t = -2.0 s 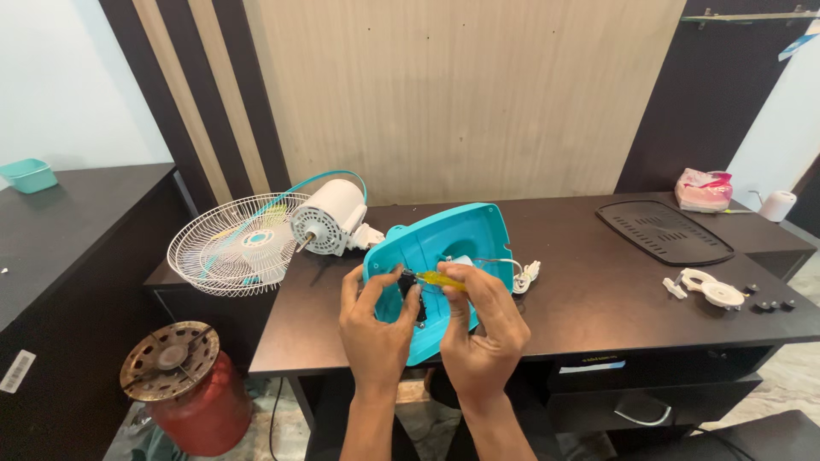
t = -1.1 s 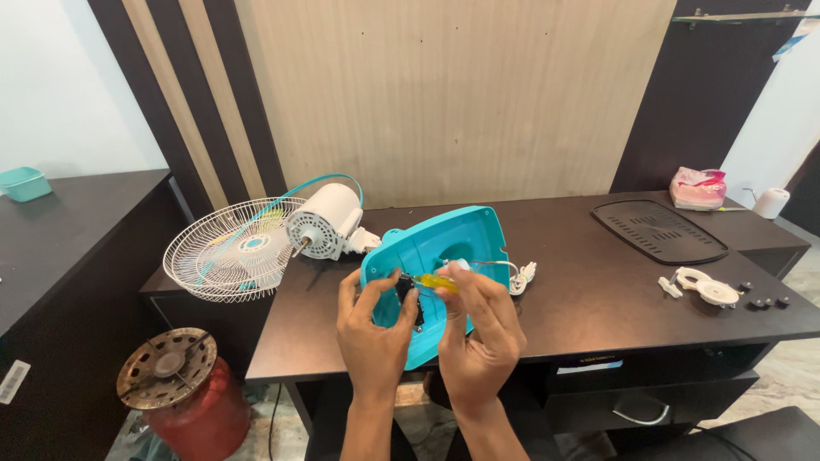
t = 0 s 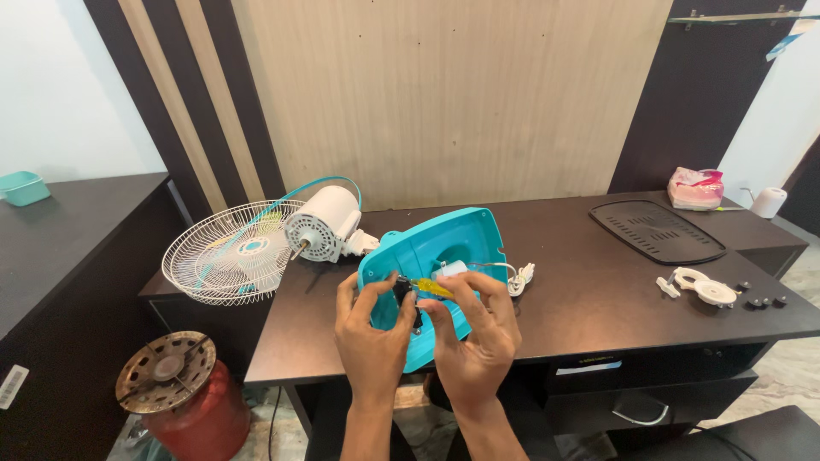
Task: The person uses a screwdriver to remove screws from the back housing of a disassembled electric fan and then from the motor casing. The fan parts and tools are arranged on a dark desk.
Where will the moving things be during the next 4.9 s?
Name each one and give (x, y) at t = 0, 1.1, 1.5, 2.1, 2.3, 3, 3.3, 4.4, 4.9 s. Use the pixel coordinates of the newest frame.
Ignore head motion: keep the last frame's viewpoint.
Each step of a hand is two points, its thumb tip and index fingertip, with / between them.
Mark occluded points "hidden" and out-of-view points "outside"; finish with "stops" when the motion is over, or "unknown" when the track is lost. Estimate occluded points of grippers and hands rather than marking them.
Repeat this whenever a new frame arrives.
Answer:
right hand: (420, 298)/(442, 277) (443, 288)/(452, 271) (434, 293)/(448, 271) (436, 293)/(452, 268) (431, 295)/(445, 271) stops

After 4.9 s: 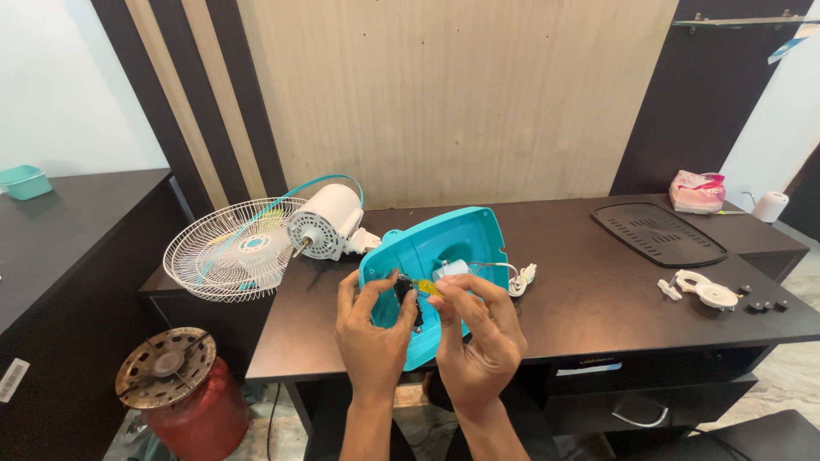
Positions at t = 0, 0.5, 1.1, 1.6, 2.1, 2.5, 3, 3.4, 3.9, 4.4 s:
yellow-handled screwdriver: (429, 288) (434, 285) (433, 288) (456, 293) (441, 289) (437, 277) (509, 277) (564, 277) (632, 277) (648, 288)
small metal screw: (402, 275) (402, 275) (403, 276) (652, 300) stops
right hand: (432, 295)/(441, 280) (441, 292)/(455, 270) (445, 294)/(453, 275) (473, 298)/(486, 271) (399, 288)/(413, 270) (406, 281)/(412, 262) (404, 284)/(400, 267) (440, 267)/(434, 251) (603, 258)/(601, 250) (623, 286)/(628, 277)

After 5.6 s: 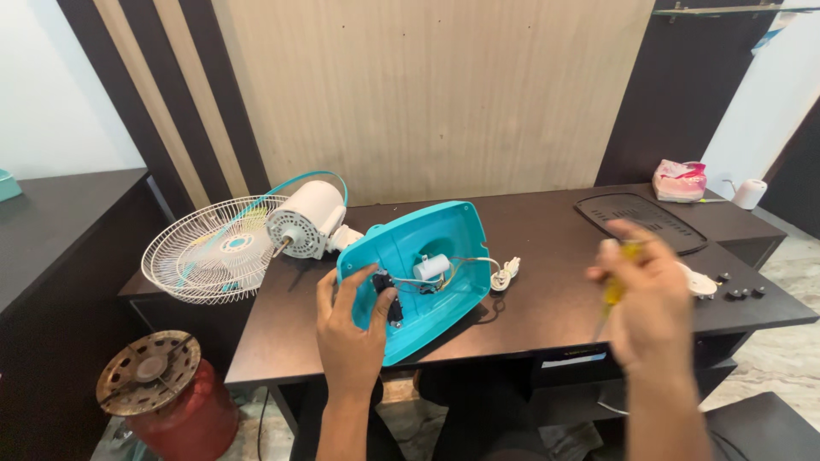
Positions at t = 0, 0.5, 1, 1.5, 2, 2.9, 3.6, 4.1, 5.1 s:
yellow-handled screwdriver: (615, 287) (451, 325) (442, 331) (444, 332) (440, 337) (428, 351) (426, 344) stops
left hand: (395, 290)/(372, 267) (400, 309)/(369, 262) stops
right hand: (611, 250)/(612, 233) (454, 317)/(453, 315) (439, 326)/(440, 320) (440, 328)/(439, 322) (431, 337)/(442, 326) (416, 351)/(415, 342) (417, 350)/(437, 325) (437, 344)/(439, 331) (429, 349)/(433, 331)

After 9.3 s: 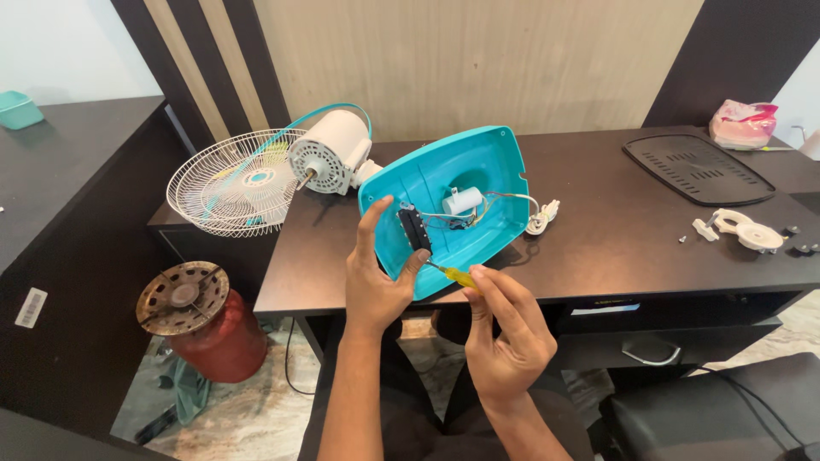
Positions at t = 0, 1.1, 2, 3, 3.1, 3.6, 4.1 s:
right hand: (468, 285)/(478, 268) (453, 297)/(464, 283) (466, 290)/(476, 274) (485, 288)/(497, 281) (488, 290)/(500, 280) (476, 287)/(491, 281) (479, 288)/(494, 287)

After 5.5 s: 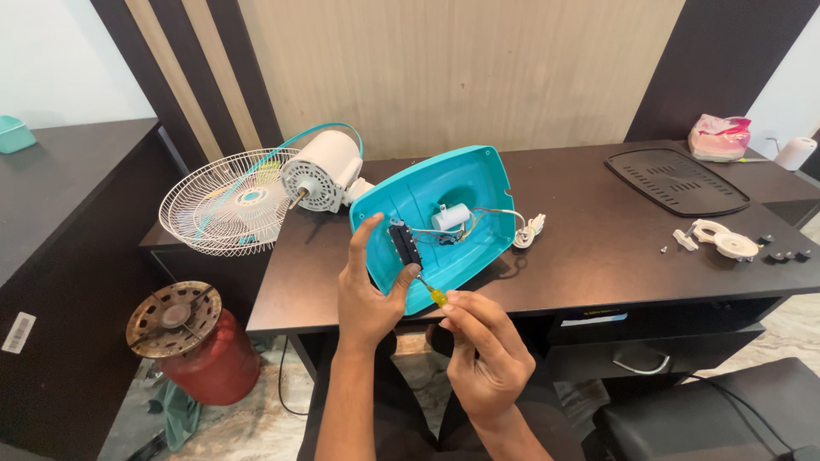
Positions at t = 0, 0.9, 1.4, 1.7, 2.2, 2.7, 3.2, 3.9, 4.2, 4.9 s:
right hand: (450, 310)/(450, 301) (459, 307)/(467, 292) (456, 309)/(464, 292) (447, 315)/(464, 294) (453, 311)/(458, 297) (445, 317)/(459, 300) (447, 316)/(456, 310) (453, 313)/(455, 295) (449, 307)/(461, 281) (421, 282)/(425, 269)

